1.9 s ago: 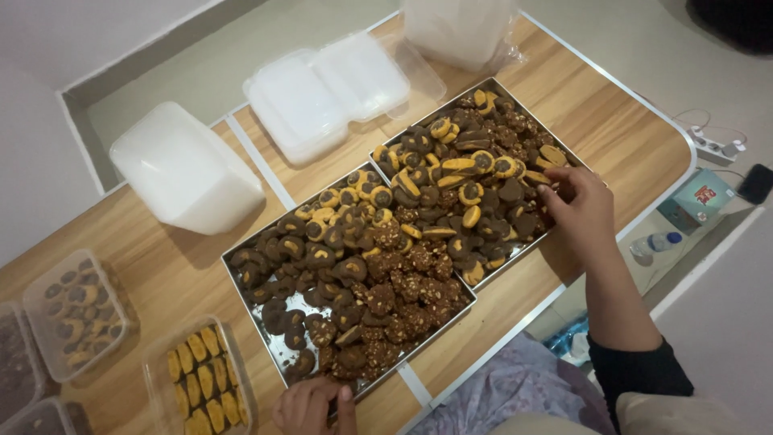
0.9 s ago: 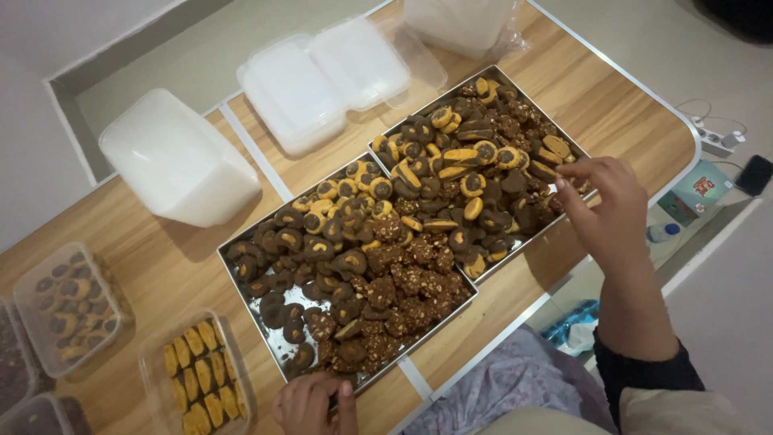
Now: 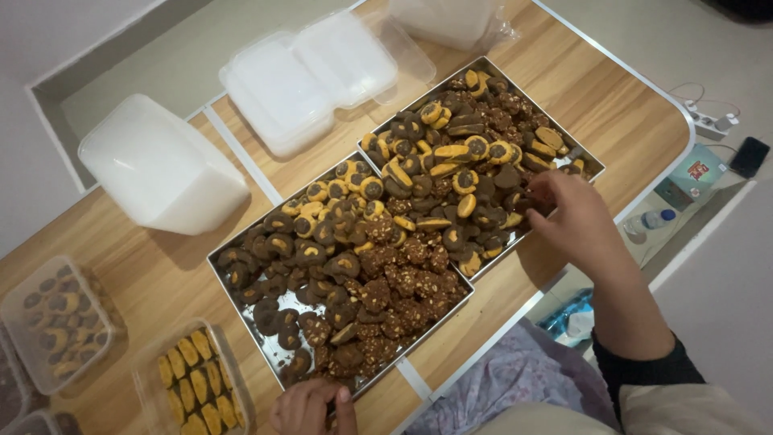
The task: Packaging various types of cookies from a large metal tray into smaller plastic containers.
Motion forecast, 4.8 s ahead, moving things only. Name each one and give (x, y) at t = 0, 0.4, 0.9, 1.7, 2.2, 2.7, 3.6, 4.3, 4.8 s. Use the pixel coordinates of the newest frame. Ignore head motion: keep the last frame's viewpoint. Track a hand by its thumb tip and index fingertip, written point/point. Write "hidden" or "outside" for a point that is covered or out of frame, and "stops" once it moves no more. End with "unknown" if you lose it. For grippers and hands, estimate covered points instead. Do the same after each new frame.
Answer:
right hand: (527, 213)/(529, 191) (535, 190)/(538, 186) (522, 224)/(517, 215) (520, 226)/(519, 231) (523, 227)/(545, 230) (524, 223)/(547, 233) (486, 221)/(485, 206) (474, 210)/(479, 186) (537, 201)/(533, 202)

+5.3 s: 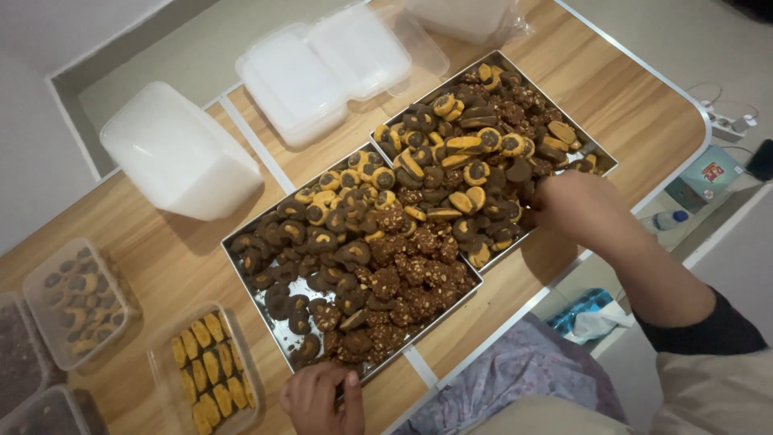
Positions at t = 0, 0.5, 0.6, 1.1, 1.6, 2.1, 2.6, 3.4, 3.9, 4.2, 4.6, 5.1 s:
oblong yellow sandwich cookie: hidden hidden hidden hidden hidden (509, 212) (391, 259) (369, 292) (367, 296) stops
left hand: (352, 372)/(353, 378) (354, 373)/(353, 378) (354, 374)/(353, 379) (356, 373)/(352, 376) (356, 371)/(353, 378) (351, 374)/(351, 380) (346, 348)/(335, 326) (350, 300)/(354, 286) (347, 298)/(355, 287) (366, 304)/(359, 288) (366, 312)/(356, 287) (342, 303)/(355, 292)
right hand: (547, 213)/(568, 221) (541, 220)/(561, 218) (552, 216)/(560, 219) (537, 218)/(561, 220) (535, 216)/(564, 217) (507, 232)/(513, 205) (398, 275)/(396, 250) (377, 294)/(369, 277) (378, 300)/(367, 286) stops

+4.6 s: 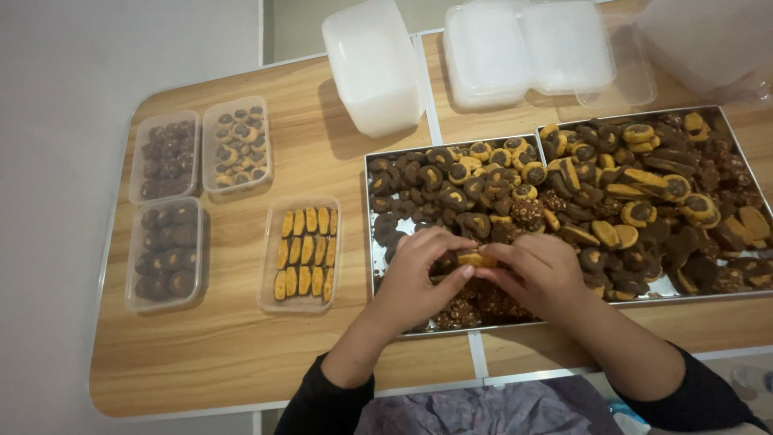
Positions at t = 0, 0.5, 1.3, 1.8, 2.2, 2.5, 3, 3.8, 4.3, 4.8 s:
oblong yellow sandwich cookie: (476, 259) (477, 263) (474, 261) (471, 264) (467, 264) (455, 258) (300, 282) (303, 299) (309, 300) (313, 299)
left hand: (473, 271)/(473, 246) (463, 251)/(473, 249) (472, 267)/(475, 248) (452, 241)/(461, 248) (468, 265)/(467, 245) (452, 261)/(448, 249) (290, 284)/(293, 282) (294, 292)/(297, 299) (300, 295)/(302, 306) (304, 295)/(306, 307)
right hand: (477, 269)/(478, 247) (476, 272)/(479, 251) (476, 271)/(477, 251) (475, 276)/(478, 256) (477, 279)/(476, 262) (489, 279)/(487, 255) (496, 270)/(497, 256) stops

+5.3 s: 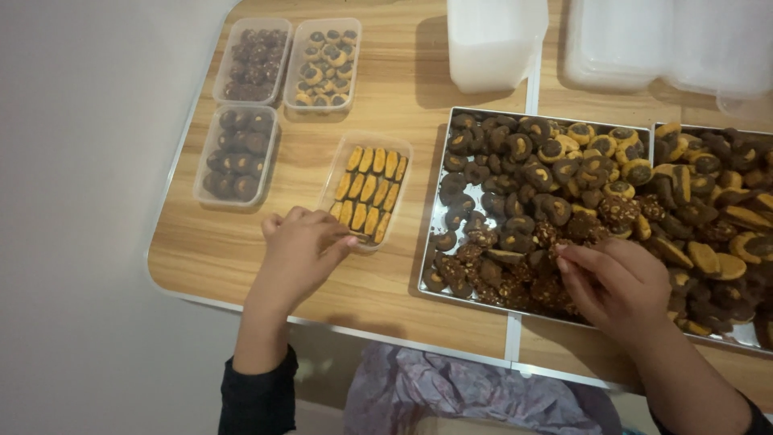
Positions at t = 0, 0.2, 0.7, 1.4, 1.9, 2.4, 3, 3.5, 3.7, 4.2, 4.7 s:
nut-coated chocolate cookie: hidden hidden hidden hidden hidden hidden (505, 255) (521, 276) (525, 266) (515, 257) (476, 204)
left hand: (356, 239)/(353, 241) (355, 239)/(352, 248) (448, 235)/(438, 219) (476, 249)/(478, 230) (471, 250)/(484, 222) (466, 247)/(495, 225) (498, 263)/(516, 241) (513, 284)/(526, 267) (513, 272)/(524, 253) (512, 270)/(523, 243) (474, 221)/(479, 194)
right hand: (563, 261)/(562, 250) (561, 261)/(562, 252) (566, 253)/(565, 244) (552, 246)/(553, 237) (550, 250)/(551, 241) (553, 254)/(549, 244) (533, 259)/(531, 239) (524, 284)/(529, 266) (529, 281)/(535, 270) (534, 264)/(533, 253) (552, 245)/(545, 238)

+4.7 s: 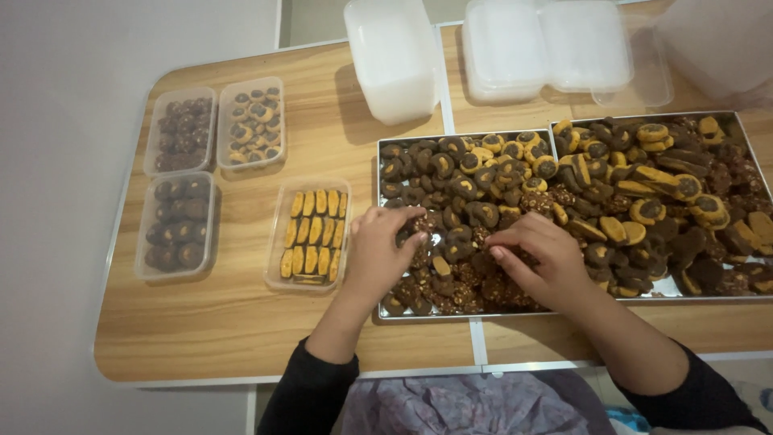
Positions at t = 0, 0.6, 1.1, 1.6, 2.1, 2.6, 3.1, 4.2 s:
left hand: (424, 238)/(423, 213) (427, 260)/(427, 229) (423, 267)/(428, 240) (417, 244)/(418, 215) (418, 241)/(418, 231) (424, 244)/(427, 232) (424, 245)/(428, 218) (424, 239)/(425, 216)
right hand: (493, 246)/(486, 240) (491, 248)/(484, 243) (491, 248)/(484, 242) (498, 242)/(493, 237) (501, 237)/(495, 233) (500, 237)/(497, 235) (511, 232)/(507, 225) (503, 264)/(495, 246)

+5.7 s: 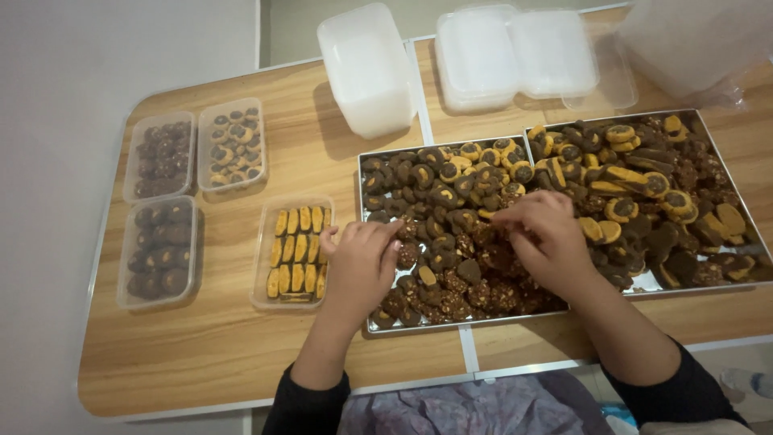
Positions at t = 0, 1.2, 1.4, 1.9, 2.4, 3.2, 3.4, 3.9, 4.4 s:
oblong yellow sandwich cookie: (626, 175) (626, 175) (626, 175) (626, 175) (626, 175) (616, 179) (613, 183) (516, 190) (456, 237)
left hand: (397, 244)/(400, 226) (369, 251)/(388, 216) (378, 252)/(399, 223) (423, 263)/(421, 228) (422, 265)/(423, 230) (421, 266)/(422, 230) (421, 265)/(421, 229) (443, 251)/(446, 218) (457, 248)/(457, 222)
right hand: (515, 225)/(495, 219) (515, 211)/(503, 207) (514, 213)/(504, 208) (602, 168)/(597, 162) (643, 198)/(652, 164) (605, 200)/(606, 175) (608, 198)/(607, 177) (507, 211)/(510, 183) (460, 245)/(450, 224)

